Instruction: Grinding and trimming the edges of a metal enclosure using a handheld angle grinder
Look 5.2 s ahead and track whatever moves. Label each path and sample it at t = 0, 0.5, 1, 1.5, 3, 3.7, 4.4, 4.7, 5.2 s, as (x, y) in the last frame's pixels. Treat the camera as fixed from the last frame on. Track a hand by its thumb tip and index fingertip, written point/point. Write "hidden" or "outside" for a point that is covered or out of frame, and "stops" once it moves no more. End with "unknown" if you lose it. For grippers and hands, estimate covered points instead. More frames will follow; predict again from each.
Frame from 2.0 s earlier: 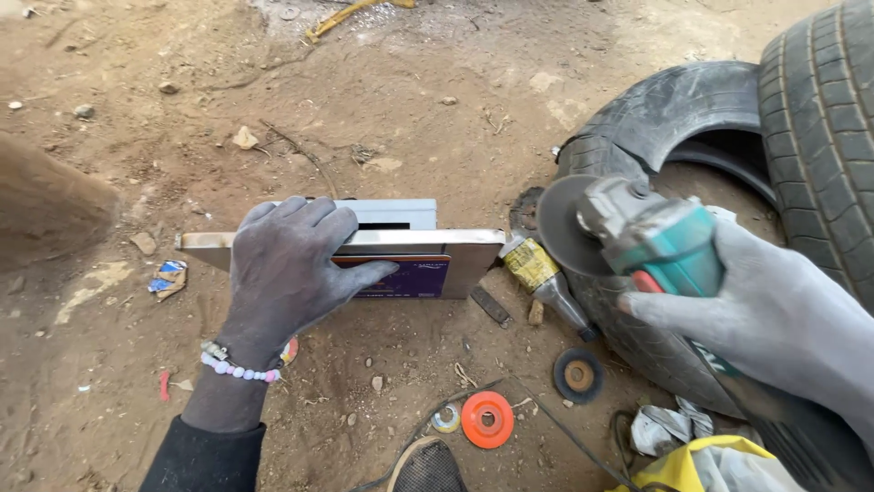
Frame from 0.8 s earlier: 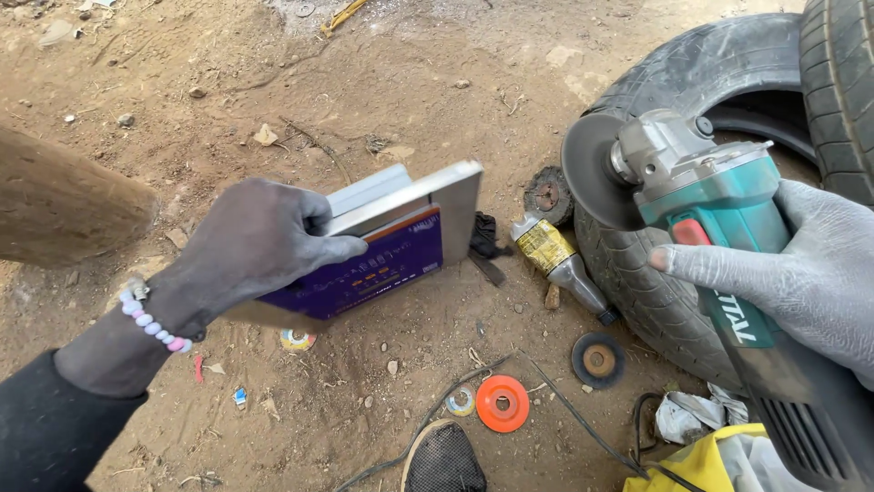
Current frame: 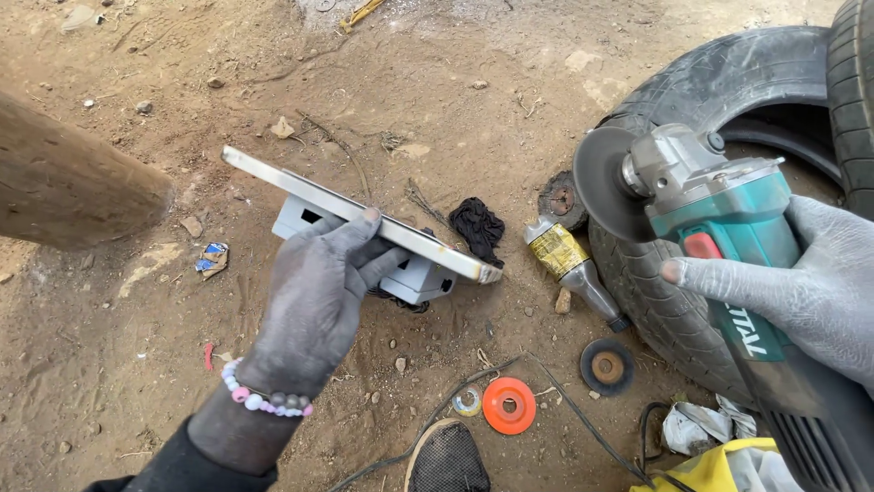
teal angle grinder: (737, 235) (722, 241) (720, 247) (710, 249) (716, 219) (642, 269) (631, 258) (632, 257) (618, 259)
metal enclosure panel with purple controller: (363, 230) (375, 226) (385, 221) (388, 221) (378, 234) (377, 222) stops
left hand: (374, 215)/(374, 215) (389, 217)/(388, 216) (406, 215)/(362, 202) (386, 197)/(394, 188) (411, 173)/(392, 215) (404, 158)/(398, 191) (401, 155)/(396, 190) (404, 154)/(397, 192) (402, 157)/(397, 197)
right hand: (669, 263)/(709, 246) (649, 271)/(675, 230) (658, 278)/(686, 217) (659, 281)/(690, 225) (638, 261)/(668, 207) (581, 321)/(656, 294) (578, 303)/(637, 257) (577, 301)/(637, 259) (572, 308)/(651, 267)

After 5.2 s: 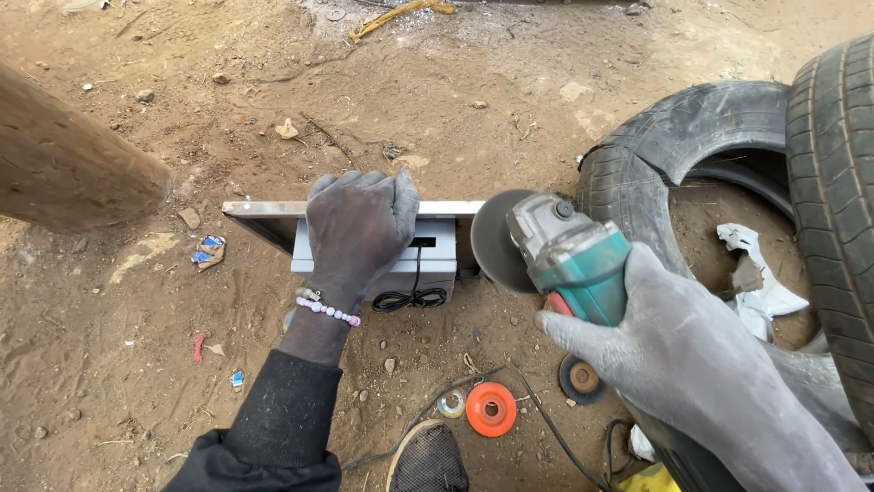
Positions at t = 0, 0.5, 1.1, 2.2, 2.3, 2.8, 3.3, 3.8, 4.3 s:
teal angle grinder: (591, 283) (596, 285) (581, 286) (615, 283) (611, 286) (638, 245) (604, 236) (595, 241) (606, 234)
right hand: (549, 323)/(619, 291) (552, 325)/(621, 304) (538, 335)/(621, 310) (577, 323)/(608, 313) (577, 331)/(640, 317) (586, 288)/(640, 263) (554, 268)/(643, 248) (547, 272)/(634, 247) (548, 266)/(646, 248)

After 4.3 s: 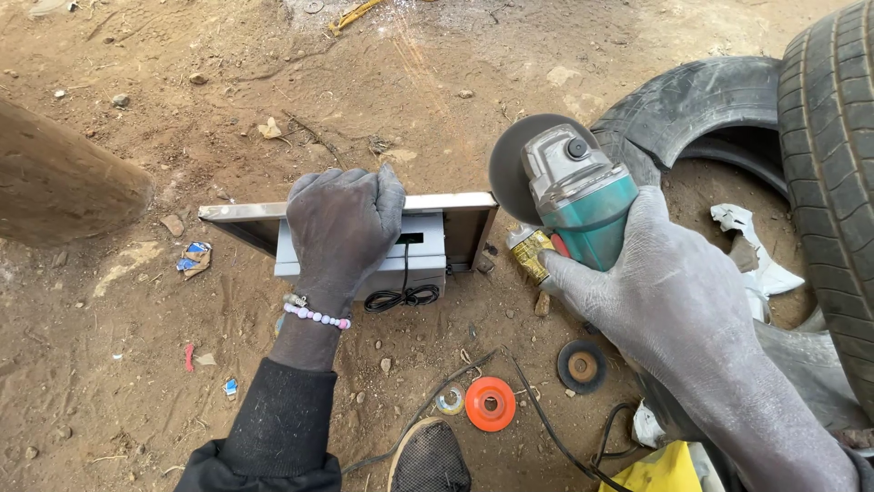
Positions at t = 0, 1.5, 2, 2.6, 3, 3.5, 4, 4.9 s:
teal angle grinder: (597, 223) (573, 216) (569, 220) (581, 211) (594, 213) (582, 213) (606, 213) (584, 204)
right hand: (539, 258)/(638, 235) (532, 253)/(612, 234) (524, 247)/(608, 233) (535, 251)/(619, 231) (545, 253)/(631, 237) (537, 252)/(615, 231) (547, 248)/(641, 237) (538, 240)/(620, 225)

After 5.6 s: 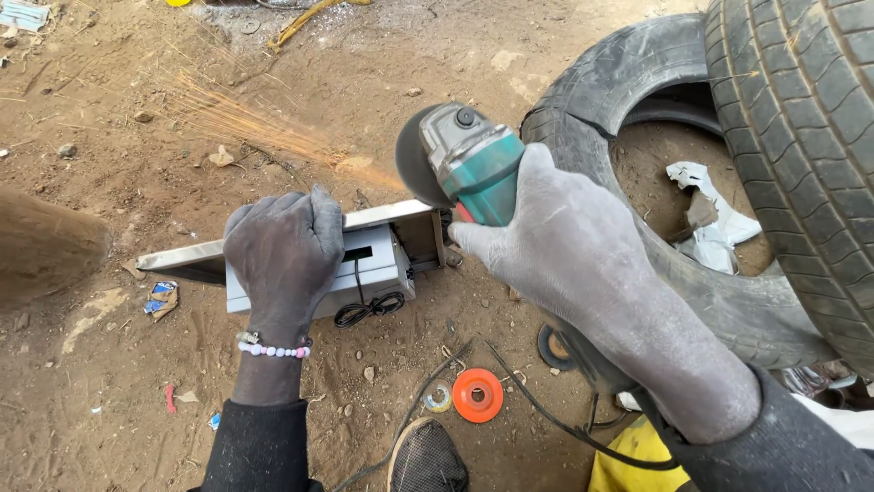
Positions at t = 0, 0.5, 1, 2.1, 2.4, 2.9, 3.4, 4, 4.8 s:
teal angle grinder: (492, 183) (485, 184) (484, 188) (541, 189) (572, 221) (588, 251) (580, 263) (579, 268) (574, 255)
metal enclosure panel with purple controller: (303, 251) (302, 251) (304, 253) (299, 258) (296, 281) (304, 334) (331, 356) (356, 383) (371, 383)
left hand: (313, 192)/(315, 237) (313, 192)/(315, 234) (312, 198)/(316, 236) (325, 197)/(326, 238) (377, 269)/(336, 258) (379, 333)/(344, 313) (388, 415)/(381, 374) (412, 461)/(455, 427) (434, 373)/(473, 333)
right hand: (456, 230)/(531, 194) (453, 229)/(523, 195) (454, 238)/(524, 201) (497, 240)/(530, 216) (517, 262)/(557, 244) (523, 295)/(563, 294) (519, 305)/(563, 306) (519, 304)/(563, 301) (513, 298)/(560, 293)

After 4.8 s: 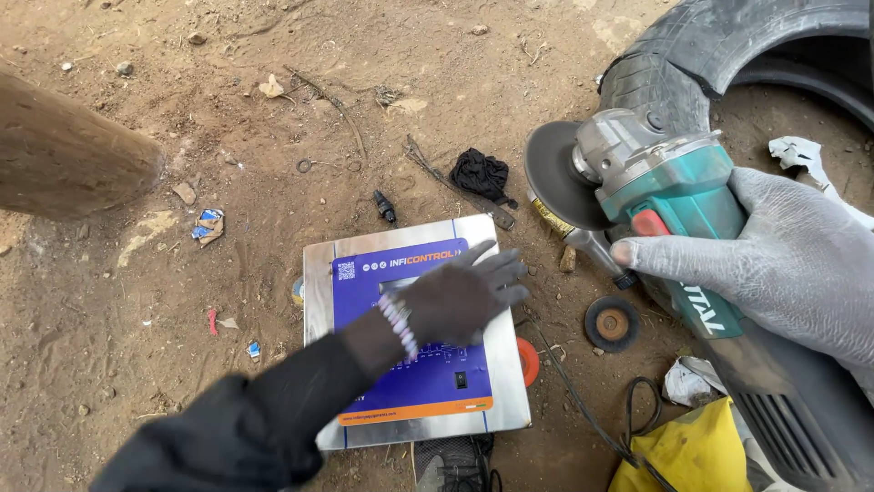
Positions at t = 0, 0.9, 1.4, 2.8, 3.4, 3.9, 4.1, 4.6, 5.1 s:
teal angle grinder: (690, 212) (691, 218) (708, 180) outside (740, 279) (770, 197) (724, 143) (657, 173) (664, 170)
metal enclosure panel with purple controller: (412, 331) (337, 352) (305, 261) (394, 264) (393, 262) (393, 261) (390, 260) stops
left hand: (479, 329)/(526, 293) (318, 328)/(319, 328) (275, 296)/(239, 286) (444, 285)/(406, 269) (436, 281)/(406, 269) (440, 284)/(408, 269) (433, 283)/(403, 274) (432, 278)/(397, 264) (427, 276)/(394, 263)
right hand: (602, 255)/(658, 257) (593, 263)/(657, 258) (633, 216)/(669, 202) (731, 294)/(798, 192) (670, 310)/(736, 234) (677, 246)/(772, 197) (644, 196)/(718, 119) (581, 225)/(685, 173) (594, 225)/(690, 165)

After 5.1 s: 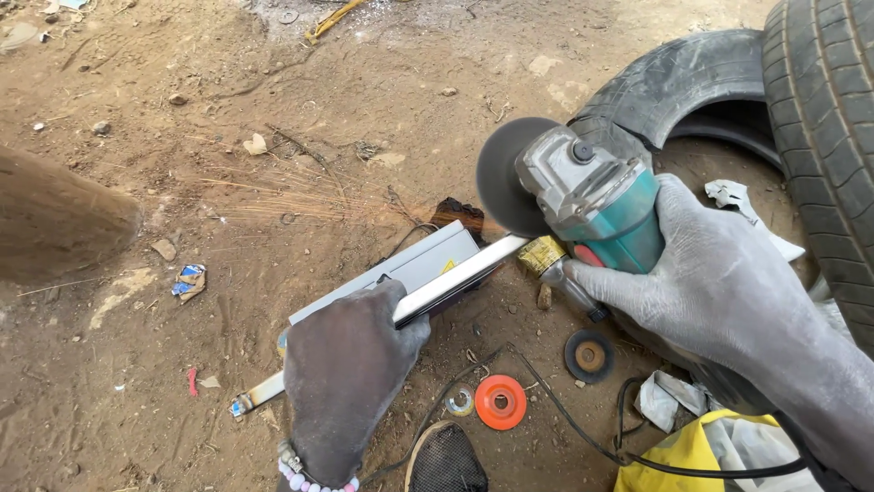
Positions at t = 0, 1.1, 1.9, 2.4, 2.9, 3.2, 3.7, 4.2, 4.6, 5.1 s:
teal angle grinder: (624, 230) (634, 232) (677, 303) (665, 307) (694, 342) (682, 350) (666, 251) (623, 230) (617, 226) (630, 228)
left hand: (424, 327)/(393, 316) (424, 323)/(392, 310) (427, 322)/(396, 312) (430, 327)/(403, 302) (438, 330)/(405, 303) (440, 330)/(405, 304) (436, 333)/(405, 322) stops
right hand: (571, 277)/(644, 223) (585, 279)/(665, 236) (634, 332)/(658, 266) (614, 342)/(635, 248) (634, 394)/(646, 285) (642, 398)/(649, 318) (610, 298)/(690, 246) (572, 282)/(663, 246) (568, 273)/(658, 245) (577, 273)/(679, 235)

